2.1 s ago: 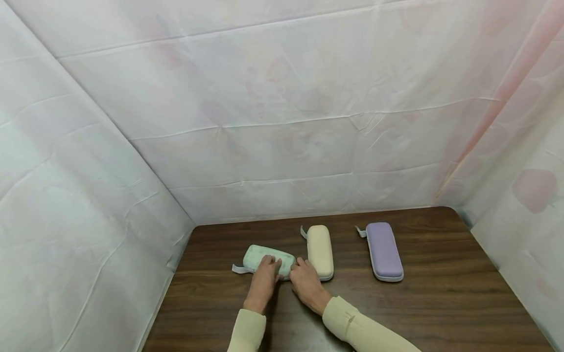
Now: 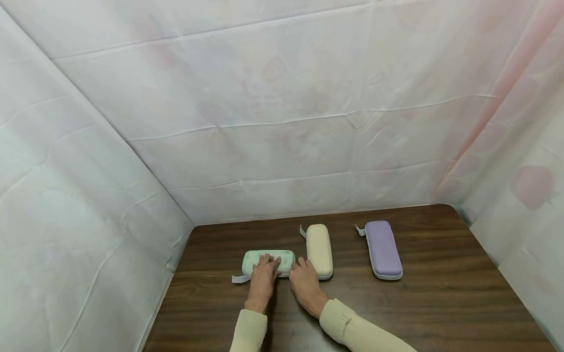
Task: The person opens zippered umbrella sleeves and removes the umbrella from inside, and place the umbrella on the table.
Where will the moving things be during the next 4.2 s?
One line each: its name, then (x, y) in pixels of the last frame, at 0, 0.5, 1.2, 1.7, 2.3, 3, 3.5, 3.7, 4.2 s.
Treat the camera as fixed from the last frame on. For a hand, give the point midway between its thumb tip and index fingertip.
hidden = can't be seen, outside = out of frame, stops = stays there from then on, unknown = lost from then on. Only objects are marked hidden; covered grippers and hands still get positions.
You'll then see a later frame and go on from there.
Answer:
left hand: (279, 267) (279, 266) (276, 268) (272, 269) (268, 269) stops

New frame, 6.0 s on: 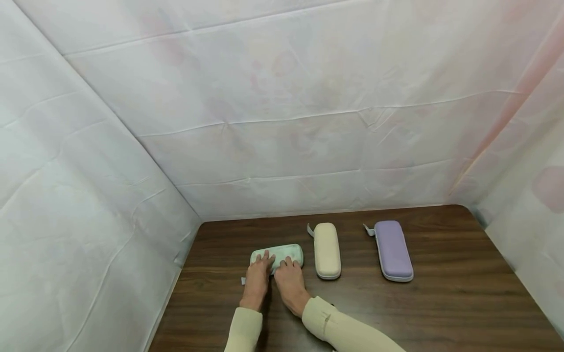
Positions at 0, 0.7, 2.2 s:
right hand: (280, 280) (276, 280) (280, 260)

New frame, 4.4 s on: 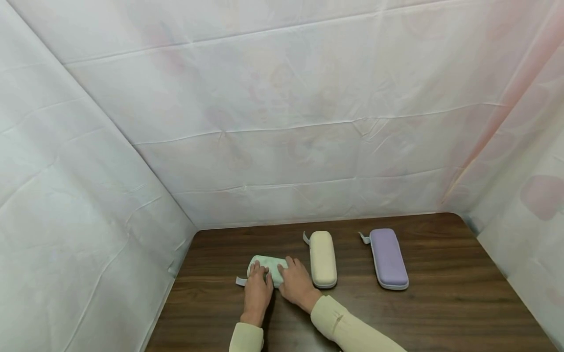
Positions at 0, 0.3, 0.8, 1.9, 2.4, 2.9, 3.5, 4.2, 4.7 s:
right hand: (279, 276) (279, 278) (279, 280) (281, 284) (280, 287) (279, 289) stops

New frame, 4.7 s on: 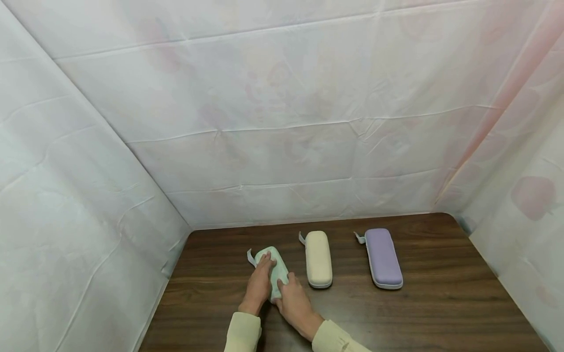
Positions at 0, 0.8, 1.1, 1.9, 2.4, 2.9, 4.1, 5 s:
left hand: (269, 269) (269, 271) (271, 269) (273, 269) (274, 269) (275, 270) (280, 284) (265, 276)
right hand: (274, 293) (274, 295) (274, 295) (273, 295) (273, 296) (273, 297) (289, 289) (284, 287)

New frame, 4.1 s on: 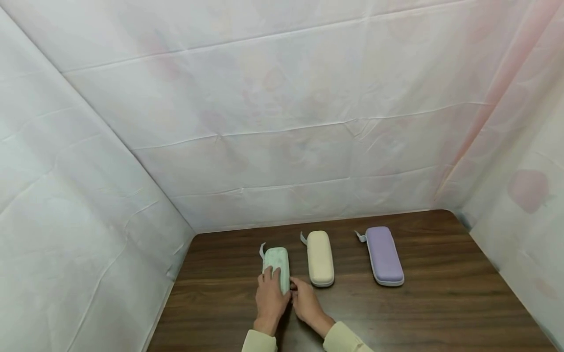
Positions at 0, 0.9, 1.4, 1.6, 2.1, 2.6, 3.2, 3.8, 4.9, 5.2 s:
left hand: (283, 283) (268, 275) (260, 273) (257, 272) (255, 272) (255, 273) (254, 273) (253, 273) (249, 275) (248, 276)
right hand: (291, 288) (286, 286) (282, 280) (274, 281) (271, 285) (270, 287) (268, 285) (268, 280) (270, 278) (272, 277)

